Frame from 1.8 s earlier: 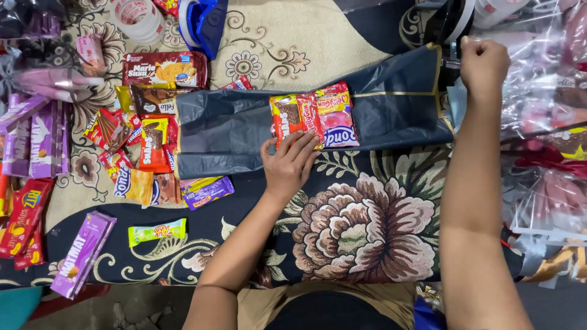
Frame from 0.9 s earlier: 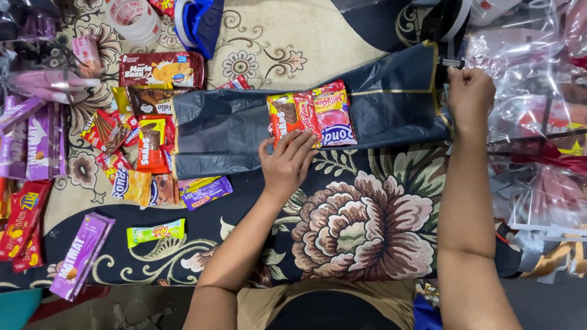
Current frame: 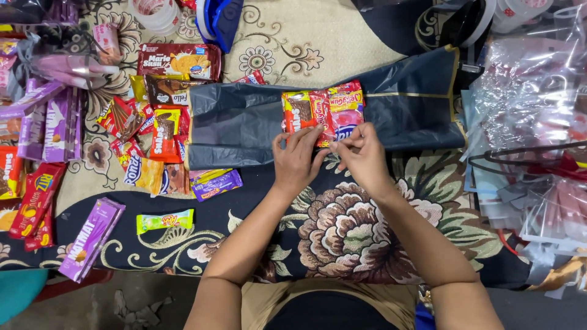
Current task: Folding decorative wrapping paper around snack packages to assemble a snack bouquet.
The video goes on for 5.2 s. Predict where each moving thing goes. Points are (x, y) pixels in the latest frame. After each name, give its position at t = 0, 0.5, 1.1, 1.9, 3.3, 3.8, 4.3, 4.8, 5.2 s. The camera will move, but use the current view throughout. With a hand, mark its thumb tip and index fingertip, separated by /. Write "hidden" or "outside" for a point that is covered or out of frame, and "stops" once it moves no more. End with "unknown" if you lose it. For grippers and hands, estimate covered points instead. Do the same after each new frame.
snack bouquet in navy gold-trimmed wrapping paper: (323, 116) (323, 115) (323, 115) (323, 116) (324, 117) (320, 128) (320, 136) (320, 161) (323, 160)
left hand: (327, 148)/(321, 126) (327, 148)/(329, 131) (328, 148)/(330, 131) (321, 147)/(329, 132) (327, 182)/(314, 157) (294, 153)/(280, 135) (311, 169)/(281, 145) (300, 189)/(281, 159) (298, 187)/(287, 158)
right hand: (335, 144)/(350, 138) (335, 146)/(341, 139) (338, 156)/(337, 149) (331, 157)/(331, 157) (357, 74)/(355, 66) (364, 129)/(365, 132) (360, 165)/(357, 131) (346, 206)/(354, 168) (355, 186)/(360, 154)

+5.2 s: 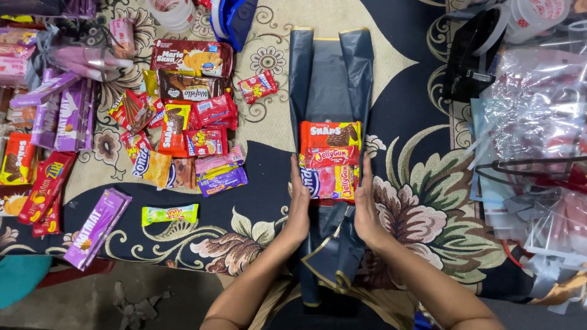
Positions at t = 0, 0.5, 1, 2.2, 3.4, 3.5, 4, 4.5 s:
snack bouquet in navy gold-trimmed wrapping paper: (330, 161) (340, 164) stops
left hand: (304, 186)/(294, 157) (304, 179)/(306, 156) (304, 142)/(304, 117) (285, 112)/(299, 88) (299, 112)/(306, 91) (299, 113)/(309, 92) (299, 113)/(305, 93) (302, 112)/(303, 92)
right hand: (361, 188)/(367, 157) (382, 181)/(377, 158) (384, 144)/(382, 116) (316, 111)/(328, 114) (343, 115)/(335, 109) (339, 127)/(333, 121) (363, 105)/(356, 101) (330, 120)/(330, 113)

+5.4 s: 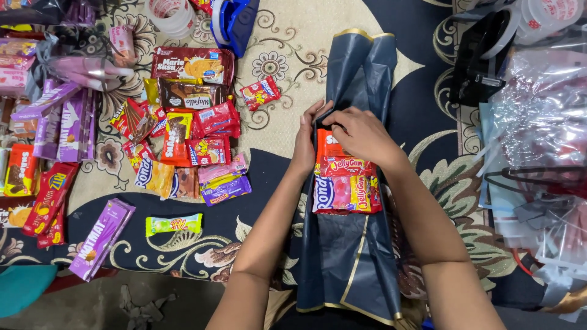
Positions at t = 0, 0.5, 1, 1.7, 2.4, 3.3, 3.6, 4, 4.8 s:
left hand: (303, 117)/(327, 101) (304, 116)/(331, 115) (306, 117)/(338, 120) (319, 125)/(334, 115) (310, 119)/(330, 107) (307, 120)/(337, 114) (325, 128)/(339, 123) (332, 135)/(343, 126) (313, 124)/(334, 127)
right hand: (333, 127)/(325, 125) (335, 129)/(328, 127) (356, 114)/(341, 118) (341, 125)/(341, 123) (334, 128)/(333, 133) (348, 146)/(349, 132) (347, 150)/(354, 131) (347, 151)/(350, 122) (348, 148)/(359, 131)

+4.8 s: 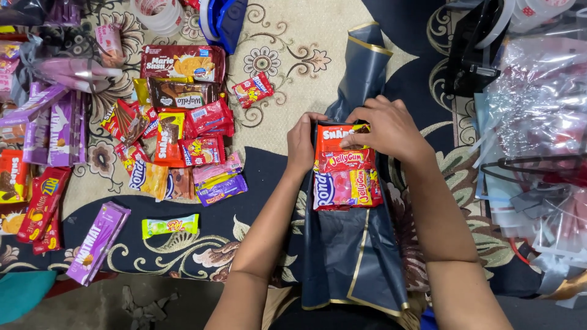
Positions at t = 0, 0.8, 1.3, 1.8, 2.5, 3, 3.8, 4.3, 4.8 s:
left hand: (306, 119)/(328, 122) (302, 115)/(322, 119) (307, 113)/(318, 124) (306, 113)/(315, 128) (333, 134)/(332, 120) (336, 137)/(333, 125) stops
right hand: (343, 143)/(353, 125) (342, 142)/(349, 121) (341, 143)/(345, 124) (339, 143)/(343, 124) (339, 143)/(342, 121) (340, 144)/(344, 122) (375, 104)/(385, 99) (358, 106)/(361, 113) (379, 119)/(360, 116)

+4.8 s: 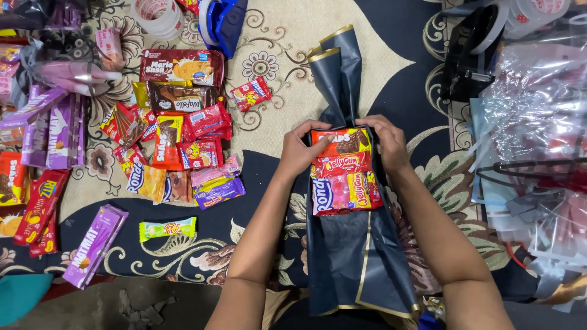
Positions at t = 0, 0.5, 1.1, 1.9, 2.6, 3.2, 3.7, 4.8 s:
snack bouquet in navy gold-trimmed wrapping paper: (344, 171) (346, 171) (347, 172) (346, 172) (345, 172) (345, 169) (329, 155) (326, 164)
left hand: (336, 142)/(333, 129) (337, 143)/(334, 130) (338, 143)/(335, 131) (336, 141)/(330, 125) (336, 137)/(333, 124) (334, 201)/(306, 166) (301, 155)/(311, 125) (295, 157)/(302, 129)
right hand: (376, 126)/(357, 122) (378, 124)/(378, 117) (368, 122)/(374, 119) (349, 138)/(340, 123) (349, 137)/(343, 131) (352, 133)/(349, 129) (364, 141)/(370, 137) (341, 192)/(370, 158)

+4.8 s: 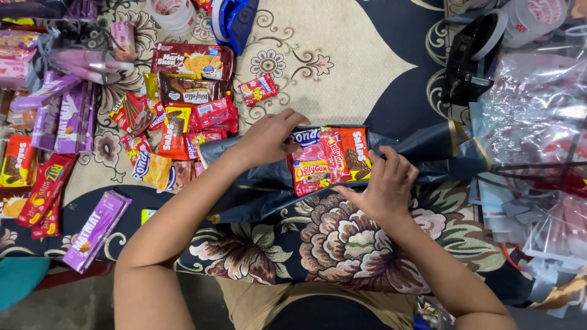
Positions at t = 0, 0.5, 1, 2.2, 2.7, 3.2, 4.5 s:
snack bouquet in navy gold-trimmed wrapping paper: (328, 159) (328, 157) (346, 160) (338, 164) (341, 170) (340, 169) (342, 174)
left hand: (299, 152)/(307, 125) (300, 214)/(317, 177) (306, 149)/(318, 146) (300, 124)/(310, 104) (320, 137)/(314, 113) (314, 138)/(311, 112) (315, 141)/(325, 122)
right hand: (342, 187)/(372, 154) (342, 190)/(373, 158) (390, 176)/(387, 171) (363, 137)/(367, 109) (362, 129)/(370, 107) (334, 73)/(335, 68) (335, 51)/(359, 53)

